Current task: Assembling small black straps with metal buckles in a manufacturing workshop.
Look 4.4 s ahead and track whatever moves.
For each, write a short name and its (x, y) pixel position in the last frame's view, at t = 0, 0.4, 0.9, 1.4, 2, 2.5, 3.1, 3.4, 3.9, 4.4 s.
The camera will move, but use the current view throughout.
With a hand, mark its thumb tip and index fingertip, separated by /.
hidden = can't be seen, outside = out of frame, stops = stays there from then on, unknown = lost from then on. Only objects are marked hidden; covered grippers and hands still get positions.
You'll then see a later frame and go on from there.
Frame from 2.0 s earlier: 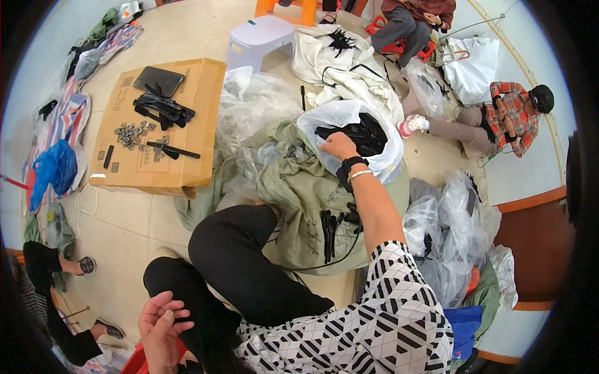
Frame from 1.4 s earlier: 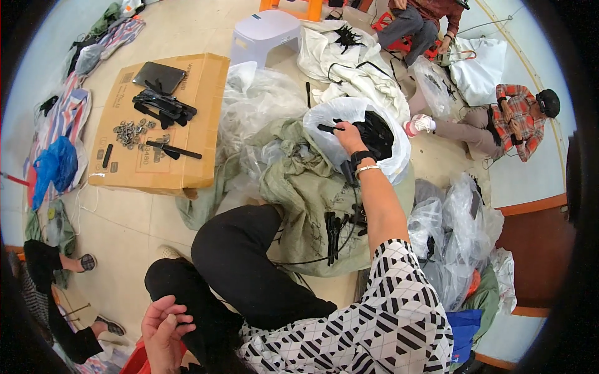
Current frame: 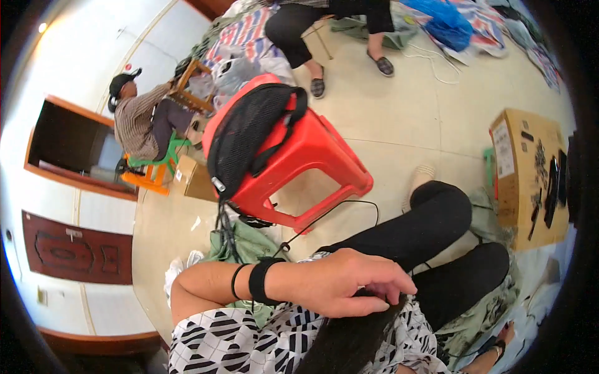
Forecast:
plain black strap: hidden hidden (236, 214) hidden hidden hidden hidden hidden (309, 230) (320, 229)
left hand: (382, 310)/(409, 290) (155, 189)/(157, 175) (200, 203)/(204, 199) (342, 247)/(343, 243) (294, 251)/(293, 248) (298, 238)/(299, 242) (297, 247)/(296, 251) (296, 252)/(294, 256) (309, 242)/(305, 245) (319, 234)/(316, 228)
right hand: (513, 317)/(509, 317) (530, 301)/(527, 303) (543, 299)/(539, 303) (527, 268)/(527, 265) (506, 304)/(505, 302) (490, 351)/(489, 352) (471, 373)/(469, 373) (476, 367)/(476, 368) (477, 342)/(476, 341) (447, 370)/(445, 368)

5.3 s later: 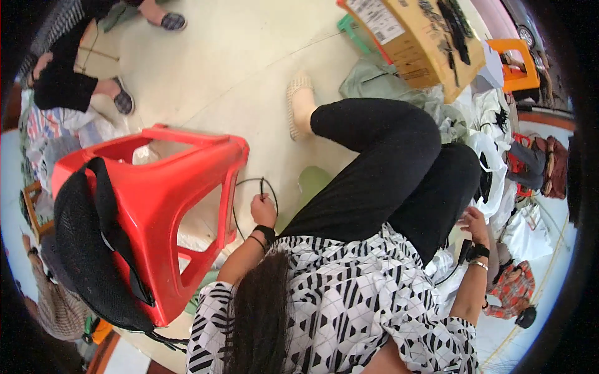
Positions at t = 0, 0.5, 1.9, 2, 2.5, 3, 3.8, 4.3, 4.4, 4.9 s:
black strap with cross loop: (452, 64) (452, 64) (452, 64) (452, 64) (449, 50) (511, 110) (491, 114) (497, 119) (500, 120) (502, 121)
small metal buckle: hidden (439, 214) (432, 86) (430, 81) (457, 84) (480, 88) (467, 86) (476, 94) (480, 96) (480, 102)
plain black strap: (262, 190) (451, 165) hidden hidden hidden hidden hidden hidden hidden hidden
left hand: (264, 197)/(265, 196) (445, 204)/(445, 199) (434, 80)/(432, 78) (435, 73)/(431, 71) (420, 30)/(416, 29) (474, 70)/(474, 68) (471, 74)/(469, 77) (474, 81)/(473, 86) (476, 81)/(475, 88) (477, 85)/(477, 86)
right hand: (465, 213)/(462, 208) (475, 209)/(474, 183) (471, 119)/(468, 118) (463, 91)/(460, 90) (441, 61)/(447, 59) (498, 102)/(488, 99) (479, 105)/(465, 104) (483, 124)/(484, 105) (488, 126)/(488, 107) (492, 120)/(482, 114)

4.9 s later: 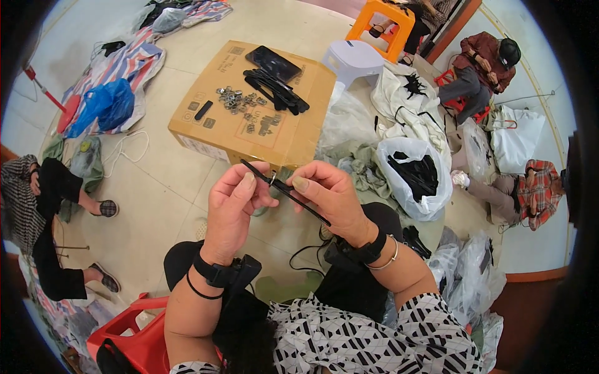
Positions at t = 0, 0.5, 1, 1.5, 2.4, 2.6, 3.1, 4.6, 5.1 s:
black strap with cross loop: (284, 190) (281, 188) (292, 180) (297, 189) (296, 198) (303, 196) (308, 226) hidden hidden
small metal buckle: (273, 180) (275, 183) (287, 187) (288, 189) (287, 181) (292, 179) hidden outside outside
left hand: (250, 176)/(264, 166) (263, 188)/(266, 169) (287, 202)/(279, 173) (288, 203)/(280, 183) (280, 192)/(280, 181) (283, 192)/(285, 182) (284, 205)/(280, 184) outside unknown
right hand: (301, 180)/(290, 182) (296, 184)/(292, 171) (298, 187)/(295, 177) (295, 188)/(288, 180) (298, 182)/(297, 180) (304, 175)/(299, 174) (297, 184)/(285, 177) outside/(145, 356) outside/(171, 370)

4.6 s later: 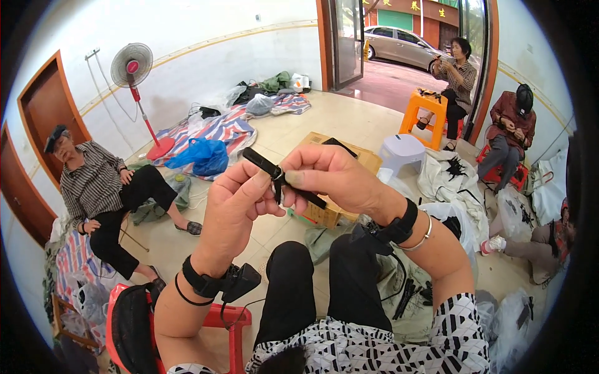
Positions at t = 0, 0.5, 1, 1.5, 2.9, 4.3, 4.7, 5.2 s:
black strap with cross loop: (282, 180) (296, 180) (292, 186) (286, 186) (296, 110) (296, 115) stops
small metal buckle: (278, 174) (288, 173) (290, 184) (285, 181) (299, 114) (297, 110) stops
left hand: (259, 171)/(269, 179) (267, 173)/(285, 180) (275, 180)/(284, 188) (258, 181)/(274, 180) (214, 109)/(214, 98) (278, 118)/(284, 109) (292, 98)/(292, 80) (283, 122)/(281, 111)
right hand: (291, 175)/(283, 178) (304, 165)/(294, 175) (300, 175)/(295, 183) (308, 188)/(304, 183) (311, 111)/(310, 119) (320, 119)/(327, 119) (319, 112)/(326, 109) (308, 122)/(316, 118)

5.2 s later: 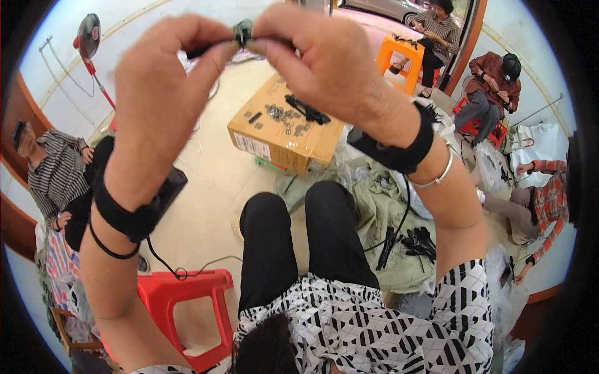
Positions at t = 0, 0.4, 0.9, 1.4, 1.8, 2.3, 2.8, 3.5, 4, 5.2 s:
black strap with cross loop: (241, 39) (279, 90) (299, 120) (294, 133) (292, 141) (285, 140) (278, 117) (278, 130) (282, 139) (280, 159)
small metal buckle: (241, 34) (279, 86) (301, 117) (296, 131) (292, 137) (287, 137) (277, 113) (278, 125) (283, 137) (277, 156)
left hand: (226, 49)/(224, 37) (268, 96)/(263, 88) (285, 122)/(286, 119) (283, 134)/(288, 132) (283, 142)/(284, 138) (279, 140)/(281, 135) (264, 117)/(266, 115) (269, 139)/(267, 132) (272, 144)/(271, 135) (269, 159)/(273, 164)
right hand: (258, 46)/(270, 40) (299, 94)/(302, 89) (319, 119)/(319, 117) (312, 134)/(311, 131) (307, 144)/(307, 142) (298, 141)/(298, 142) (297, 118)/(297, 113) (298, 129)/(299, 123) (298, 139)/(301, 134) (294, 162)/(293, 158)

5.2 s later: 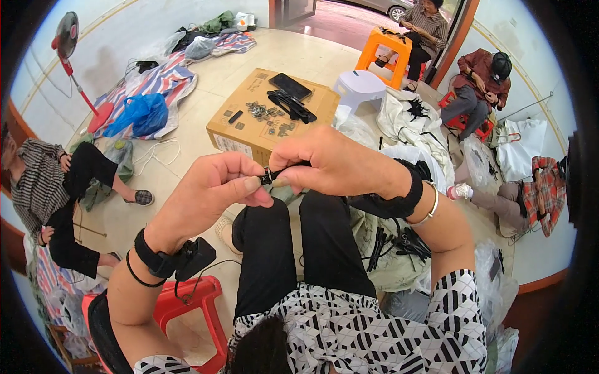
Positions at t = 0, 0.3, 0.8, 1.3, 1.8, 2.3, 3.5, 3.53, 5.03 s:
black strap with cross loop: (271, 176) (277, 176) (273, 165) (259, 137) (208, 58) (182, 47) (229, 83) (226, 86) (239, 113)
small metal buckle: (268, 173) (272, 174) (272, 160) (253, 130) (200, 48) (173, 38) (227, 74) (224, 77) (245, 109)
left hand: (259, 178)/(263, 181) (264, 180)/(263, 181) (268, 172)/(264, 152) (238, 146)/(239, 131) (184, 75)/(192, 64) (150, 65)/(131, 54) (177, 98)/(167, 120) (179, 101)/(169, 124) (199, 122)/(192, 150)
right hand: (286, 179)/(285, 174) (293, 177)/(293, 175) (288, 168)/(288, 170) (278, 138)/(277, 132) (241, 70)/(239, 47) (212, 49)/(219, 28) (241, 92)/(261, 66) (243, 91)/(261, 67) (265, 120)/(252, 80)

